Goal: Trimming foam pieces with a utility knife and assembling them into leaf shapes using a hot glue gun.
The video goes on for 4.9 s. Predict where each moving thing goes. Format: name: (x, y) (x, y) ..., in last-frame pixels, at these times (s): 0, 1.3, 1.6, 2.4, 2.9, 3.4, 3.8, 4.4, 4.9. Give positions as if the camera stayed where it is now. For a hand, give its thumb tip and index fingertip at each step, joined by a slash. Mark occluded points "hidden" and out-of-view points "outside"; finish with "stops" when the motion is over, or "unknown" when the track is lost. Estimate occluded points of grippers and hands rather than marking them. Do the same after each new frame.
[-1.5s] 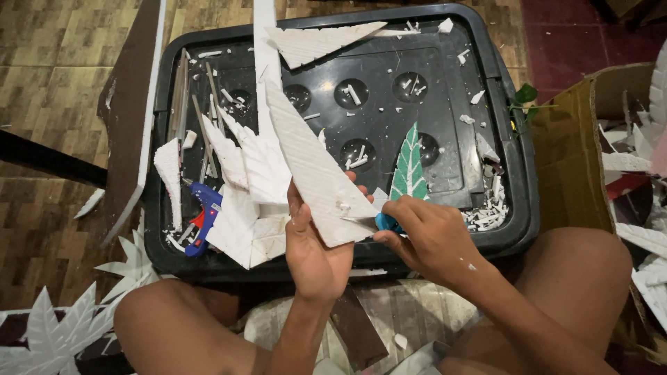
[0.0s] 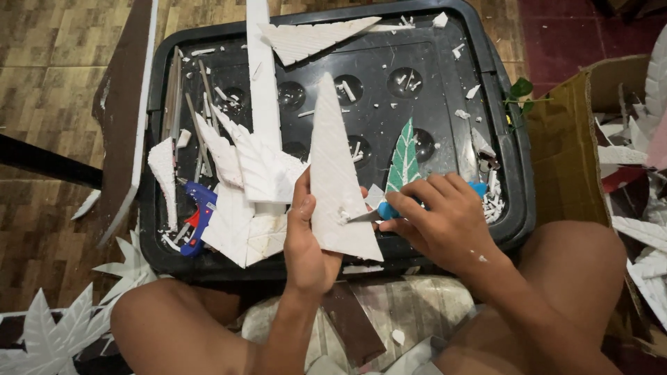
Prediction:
single white foam leaf piece: (337, 182) (312, 182) (319, 182) (329, 189) (339, 189) (344, 189) (347, 190) stops
blue utility knife: (401, 207) (409, 204) (403, 207) (405, 212) (399, 217) (395, 221) (394, 225) stops
left hand: (307, 195)/(323, 159) (297, 209)/(298, 170) (365, 214)/(321, 176) (356, 205)/(333, 180) (311, 198)/(342, 175) (312, 196)/(346, 172) (315, 195)/(345, 170) (317, 192)/(349, 172) (317, 191)/(351, 172)
right hand: (380, 222)/(385, 196) (393, 215)/(406, 189) (387, 217)/(402, 191) (388, 218)/(401, 200) (406, 204)/(398, 215) (397, 207)/(400, 219) (395, 211)/(399, 223) (396, 211)/(399, 226) (392, 209)/(400, 241)

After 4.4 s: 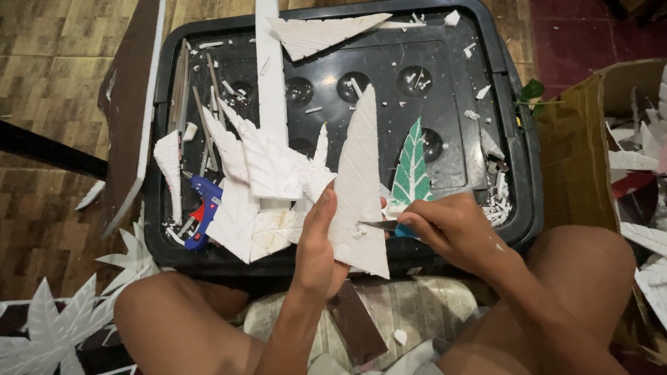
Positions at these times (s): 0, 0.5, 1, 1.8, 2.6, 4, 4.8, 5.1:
single white foam leaf piece: (359, 193) (358, 190) (359, 187) (363, 201) (367, 204) (357, 200) (318, 214) (362, 235)
blue utility knife: (403, 228) (403, 230) (399, 224) (398, 231) (399, 234) (390, 239) (428, 216) (412, 181)
left hand: (327, 192)/(359, 172) (327, 191)/(361, 172) (324, 198)/(352, 175) (335, 200)/(365, 181) (332, 206)/(362, 187) (327, 203)/(354, 181) (272, 197)/(290, 160) (320, 191)/(321, 170)
right hand: (405, 212)/(407, 228) (401, 210)/(408, 243) (402, 208)/(409, 222) (400, 219)/(404, 226) (402, 220)/(410, 232) (391, 222)/(402, 240) (429, 203)/(428, 215) (413, 183)/(418, 190)

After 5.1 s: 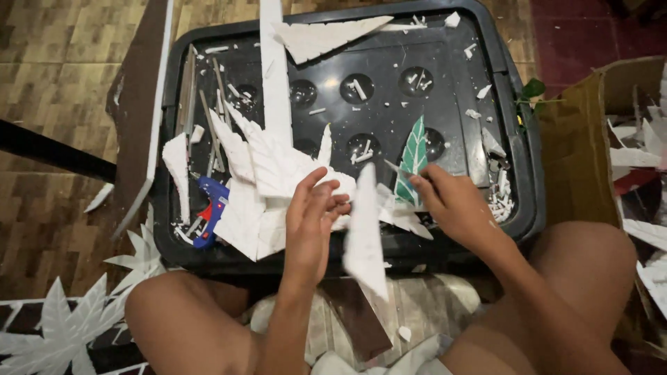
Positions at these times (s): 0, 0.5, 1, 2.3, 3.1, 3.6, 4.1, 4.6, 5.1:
single white foam leaf piece: (365, 234) (365, 250) (369, 232) (298, 208) (302, 209) (299, 217) (309, 212) (310, 222) (306, 221)
blue utility knife: (414, 180) (412, 180) (417, 179) (375, 236) (374, 236) (367, 238) stops
left hand: (323, 191)/(324, 171) (362, 267)/(346, 234) (358, 257)/(349, 251) (242, 205)/(285, 178) (253, 209)/(287, 184) (272, 230)/(292, 195) (315, 223)/(309, 188) (321, 239)/(319, 193) (320, 241)/(298, 197)
right hand: (415, 182)/(420, 189) (409, 195)/(417, 179) (411, 192)/(421, 178) (368, 246)/(374, 229) (367, 246)/(377, 230) (365, 244)/(375, 253) (369, 237)/(382, 256) (364, 252)/(378, 249) (364, 249)/(375, 255)

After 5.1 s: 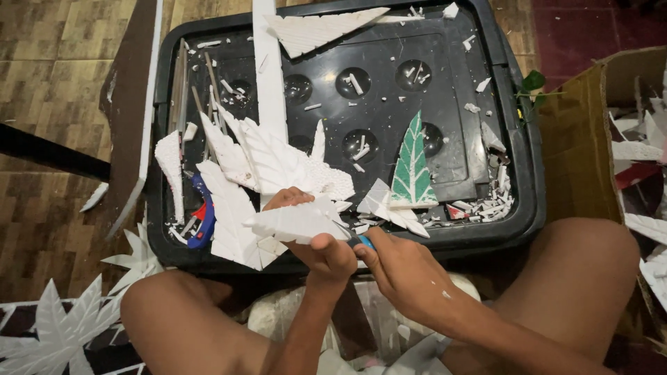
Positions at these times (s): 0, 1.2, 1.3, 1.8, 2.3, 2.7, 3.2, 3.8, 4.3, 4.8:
single white foam leaf piece: (301, 222) (295, 222) (295, 223) (294, 225) (288, 228) (281, 227) (324, 217) (313, 209) (320, 205) (327, 214)
blue utility knife: (364, 242) (361, 244) (361, 244) (361, 241) (362, 241) (395, 214) (383, 236) (384, 233) (370, 235) (527, 139)
left hand: (315, 243)/(294, 197) (292, 244)/(299, 201) (292, 245)/(298, 201) (283, 249)/(295, 203) (266, 261)/(287, 207) (251, 253)/(275, 201) (279, 205)/(324, 193) (258, 193)/(305, 183) (283, 193)/(329, 188) (274, 191)/(319, 169)
right hand: (362, 249)/(374, 255) (360, 251)/(374, 258) (360, 250)/(375, 258) (358, 251)/(376, 253) (359, 249)/(379, 250) (383, 221)/(388, 222) (366, 245)/(355, 226) (366, 236)/(357, 232) (364, 237)/(356, 231) (499, 147)/(526, 128)

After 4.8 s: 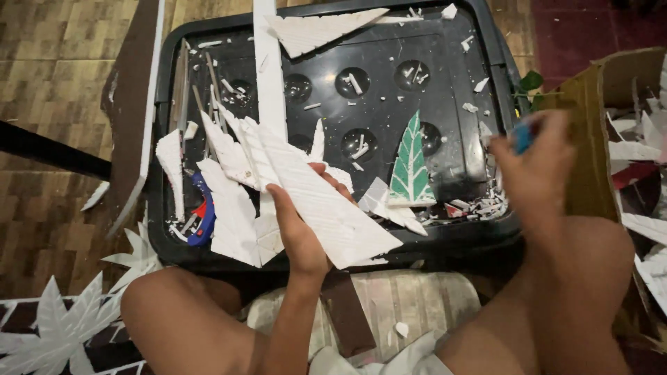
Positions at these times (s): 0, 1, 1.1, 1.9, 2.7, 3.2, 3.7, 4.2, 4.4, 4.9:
single white foam leaf piece: (325, 210) (335, 216) (342, 216) (425, 147) (423, 154) (407, 171) stops
blue utility knife: (522, 136) (439, 143) stops
V-shaped pair of joined foam leaves: (250, 231) (250, 231) (250, 231) (256, 234) (268, 221) (287, 190) stops
left hand: (273, 188)/(318, 166) (314, 192)/(299, 175) (332, 194)/(319, 177) (232, 233)/(202, 231) (255, 233)/(244, 214) (287, 221)/(271, 190) (291, 220)/(283, 197) (287, 219)/(278, 198) (289, 218)/(278, 193) (293, 216)/(279, 192)
right hand: (494, 145)/(521, 125) (382, 185)/(380, 183) (373, 209)/(367, 193) (432, 143)/(441, 124) (442, 162)/(443, 170) (425, 192)/(411, 173) (431, 192)/(422, 169) stops

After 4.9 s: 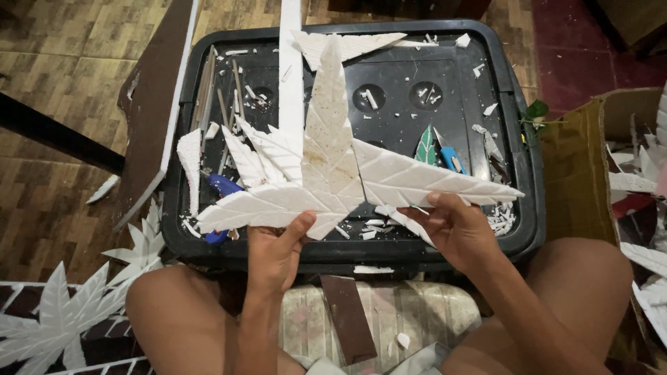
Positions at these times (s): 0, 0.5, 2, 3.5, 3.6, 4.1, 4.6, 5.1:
single white foam leaf piece: (420, 181) (422, 180) (506, 134) (429, 179) (431, 177) (432, 174) (425, 170) (371, 146)
V-shaped pair of joined foam leaves: (310, 187) (311, 187) (342, 218) (397, 234) (397, 233) (398, 234) (395, 231) (370, 210)
left hand: (308, 218)/(296, 194) (314, 218)/(303, 197) (325, 241)/(323, 225) (376, 230)/(371, 219) (377, 230)/(371, 217) (375, 233)/(365, 214) (374, 231)/(363, 208) (349, 220)/(337, 203)
right hand: (440, 204)/(429, 183) (442, 203)/(429, 183) (498, 155)/(511, 135) (434, 212)/(422, 190) (437, 210)/(426, 189) (441, 199)/(429, 186) (442, 195)/(427, 173) (497, 148)/(448, 156)

